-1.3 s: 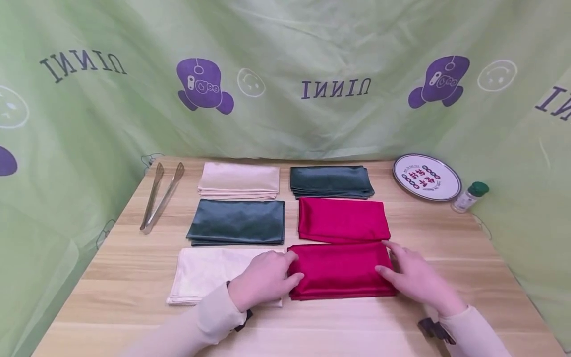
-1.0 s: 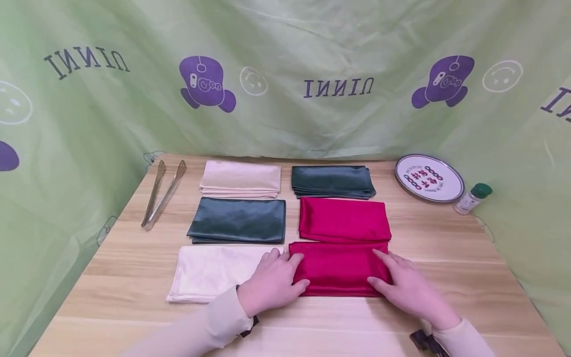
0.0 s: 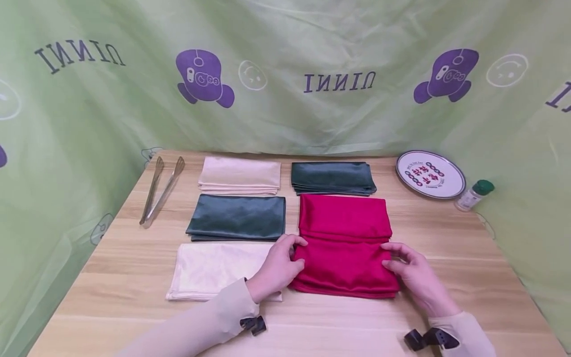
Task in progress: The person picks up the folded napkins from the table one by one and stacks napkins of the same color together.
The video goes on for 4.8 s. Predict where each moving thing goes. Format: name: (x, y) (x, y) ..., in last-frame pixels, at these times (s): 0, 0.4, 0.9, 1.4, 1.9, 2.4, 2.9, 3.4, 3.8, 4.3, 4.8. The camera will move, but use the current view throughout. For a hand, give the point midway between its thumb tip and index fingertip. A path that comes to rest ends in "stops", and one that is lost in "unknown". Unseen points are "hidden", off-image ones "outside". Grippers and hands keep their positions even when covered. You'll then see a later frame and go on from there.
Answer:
folded red satin napkin: (344, 268) (343, 261) (343, 234) (345, 211) (345, 214) stops
folded pale pink satin napkin: (227, 271) (227, 271) (227, 271) (227, 271) (227, 271) (227, 271) (227, 271) (227, 271) (227, 270) (225, 269) (225, 256)
left hand: (305, 254) (302, 247) (300, 220) (308, 197) (308, 205) (294, 209) (252, 228) (176, 244) (182, 258) (178, 253) (170, 241)
right hand: (383, 256) (383, 252) (387, 228) (386, 208) (387, 210) (395, 209) (344, 227) (285, 264) (269, 278) (269, 264) (277, 252)

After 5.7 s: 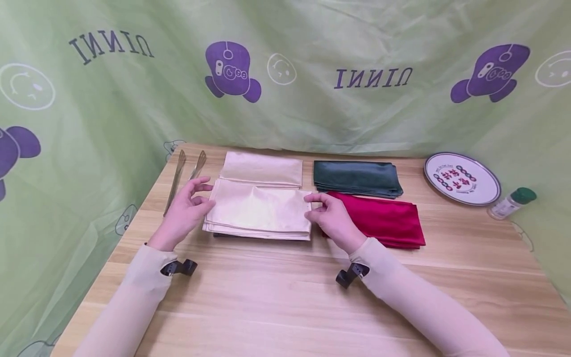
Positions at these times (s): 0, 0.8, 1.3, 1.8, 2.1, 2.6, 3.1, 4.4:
folded pale pink satin napkin: (260, 209) (264, 163) (263, 167) stops
left hand: (211, 190) (221, 149) (225, 152) (211, 178) (213, 200) (216, 210) stops
right hand: (304, 208) (304, 159) (300, 164) (304, 174) (294, 192) (326, 212) (330, 205) (298, 217)

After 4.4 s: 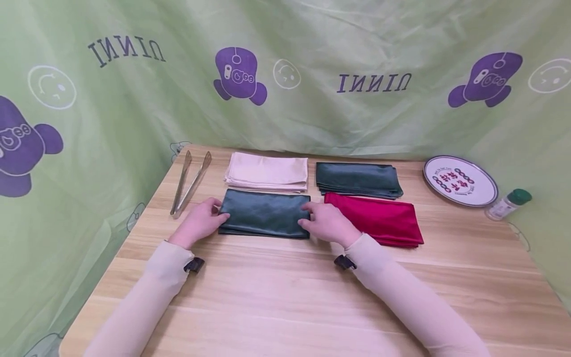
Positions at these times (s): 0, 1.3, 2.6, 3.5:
folded dark green satin napkin: (265, 214) (270, 213) (333, 173) (360, 168)
left hand: (222, 210) (230, 207) (290, 162) (324, 161)
right hand: (301, 215) (307, 208) (373, 166) (396, 164)

